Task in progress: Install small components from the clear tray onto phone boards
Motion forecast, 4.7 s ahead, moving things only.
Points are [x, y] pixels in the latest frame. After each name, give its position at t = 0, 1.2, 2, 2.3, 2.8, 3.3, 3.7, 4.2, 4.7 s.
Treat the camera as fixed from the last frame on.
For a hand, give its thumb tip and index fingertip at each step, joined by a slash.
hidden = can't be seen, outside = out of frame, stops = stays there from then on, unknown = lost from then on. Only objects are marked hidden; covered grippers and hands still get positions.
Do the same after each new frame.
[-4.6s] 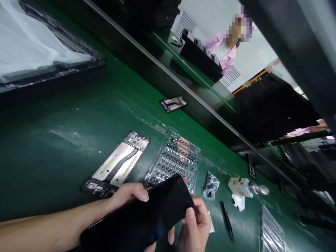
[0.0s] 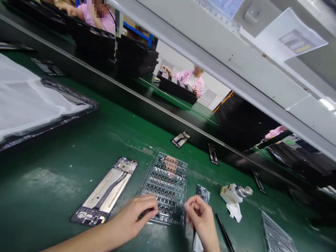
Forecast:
small black camera module: hidden [150, 204] [153, 210] [152, 213] [153, 208] [153, 210] [154, 210] [152, 207] [150, 202]
left hand: [158, 210]/[152, 221] [154, 196]/[146, 213] [157, 202]/[149, 215] [158, 203]/[151, 217] [155, 203]/[149, 216] [155, 203]/[149, 216] [154, 204]/[151, 216] [153, 201]/[148, 213] [152, 197]/[147, 208]
right hand: [183, 205]/[182, 210] [202, 214]/[202, 213] [203, 210]/[202, 210] [199, 209]/[199, 212] [167, 216]/[166, 217] [157, 214]/[154, 214] [158, 212]/[155, 211] [158, 215]/[153, 204] [166, 201]/[167, 184]

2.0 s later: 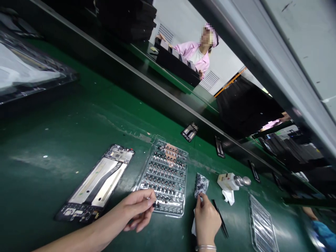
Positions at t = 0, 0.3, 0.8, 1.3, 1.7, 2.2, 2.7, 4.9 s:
phone assembly with black screen: [190, 132] [190, 132] [190, 132] [190, 132] [190, 132] [190, 132] [190, 132] [131, 246]
small black camera module: [154, 204] [154, 209] [155, 204] [155, 205] [155, 205] [154, 202] [152, 198] hidden
left hand: [159, 197]/[150, 209] [161, 199]/[153, 211] [158, 199]/[150, 212] [157, 199]/[150, 213] [156, 199]/[153, 211] [154, 196]/[149, 209] [154, 192]/[149, 204] [142, 206]/[155, 203]
right hand: [201, 197]/[200, 195] [198, 196]/[197, 198] [169, 209]/[168, 209] [159, 208]/[156, 209] [160, 206]/[157, 205] [160, 208]/[155, 200] [169, 195]/[171, 179] [162, 205]/[158, 195]

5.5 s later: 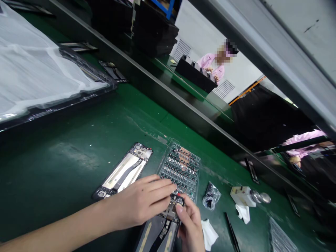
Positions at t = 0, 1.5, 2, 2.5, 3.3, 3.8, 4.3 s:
phone assembly with black screen: [160, 230] [157, 212] [168, 211] [165, 209] [189, 145] [207, 144] [207, 144]
left hand: [164, 201]/[173, 204] [170, 215]/[176, 184] [158, 212]/[180, 217] unknown
right hand: [179, 204]/[176, 195] [184, 198]/[183, 205] [193, 210]/[187, 214] [189, 204]/[189, 200] [206, 157]/[200, 156] [203, 162]/[203, 162] [188, 194]/[188, 197]

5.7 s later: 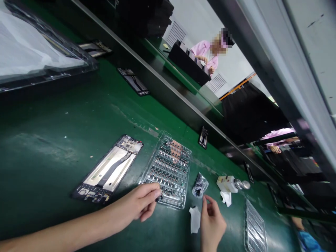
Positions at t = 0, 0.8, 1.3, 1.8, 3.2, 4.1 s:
phone assembly with black screen: [133, 81] [133, 81] [133, 81] [133, 81] [159, 213] [162, 217]
small black camera module: [160, 194] [160, 199] [158, 197] [140, 151] hidden hidden
left hand: [163, 190]/[153, 204] [164, 194]/[155, 202] [162, 192]/[156, 200] [143, 148]/[137, 155] [157, 206]/[151, 209] [156, 195]/[169, 201]
right hand: [205, 198]/[205, 197] [175, 203]/[174, 202] [163, 204]/[159, 198] [165, 137]/[167, 128] [181, 185]/[176, 178] [171, 191]/[165, 190]

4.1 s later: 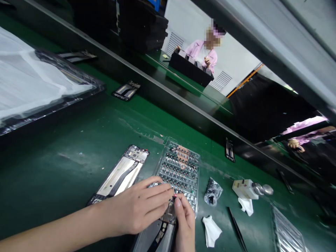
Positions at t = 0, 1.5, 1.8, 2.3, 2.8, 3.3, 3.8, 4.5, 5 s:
phone assembly with black screen: [159, 232] [138, 232] [153, 208] [159, 209] [151, 210] [153, 208] [155, 189] [205, 138] [205, 138]
left hand: [159, 206]/[174, 212] [161, 200]/[161, 200] [165, 221]/[171, 184] [147, 222]/[177, 199] [157, 186]/[178, 220] [159, 186]/[177, 224] [160, 182]/[152, 148] [159, 197]/[173, 184] [161, 201]/[172, 194]
right hand: [177, 200]/[172, 199] [167, 201]/[166, 210] [181, 196]/[181, 207] [183, 198]/[184, 207] [183, 202]/[177, 197] [184, 202]/[179, 204] [139, 231]/[156, 195] [206, 154]/[206, 152] [185, 192]/[185, 194]

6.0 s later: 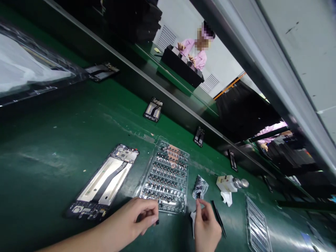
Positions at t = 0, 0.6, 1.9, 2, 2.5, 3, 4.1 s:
small black camera module: [157, 222] [158, 221] [158, 207] [159, 207] [158, 205] [155, 208] [154, 202]
white wiping cloth: [193, 223] [193, 223] [193, 223] [193, 223] [193, 223] [193, 223] [241, 189]
left hand: [158, 218]/[151, 228] [157, 219]/[152, 229] [157, 206]/[151, 217] [157, 207]/[151, 218] [159, 207]/[154, 218] [158, 202]/[150, 213] [159, 197]/[150, 208]
right hand: [197, 201]/[197, 202] [200, 200]/[200, 199] [160, 208]/[160, 207] [160, 208]/[160, 206] [167, 198]/[162, 201] [200, 220]/[204, 217] [239, 183]/[242, 184]

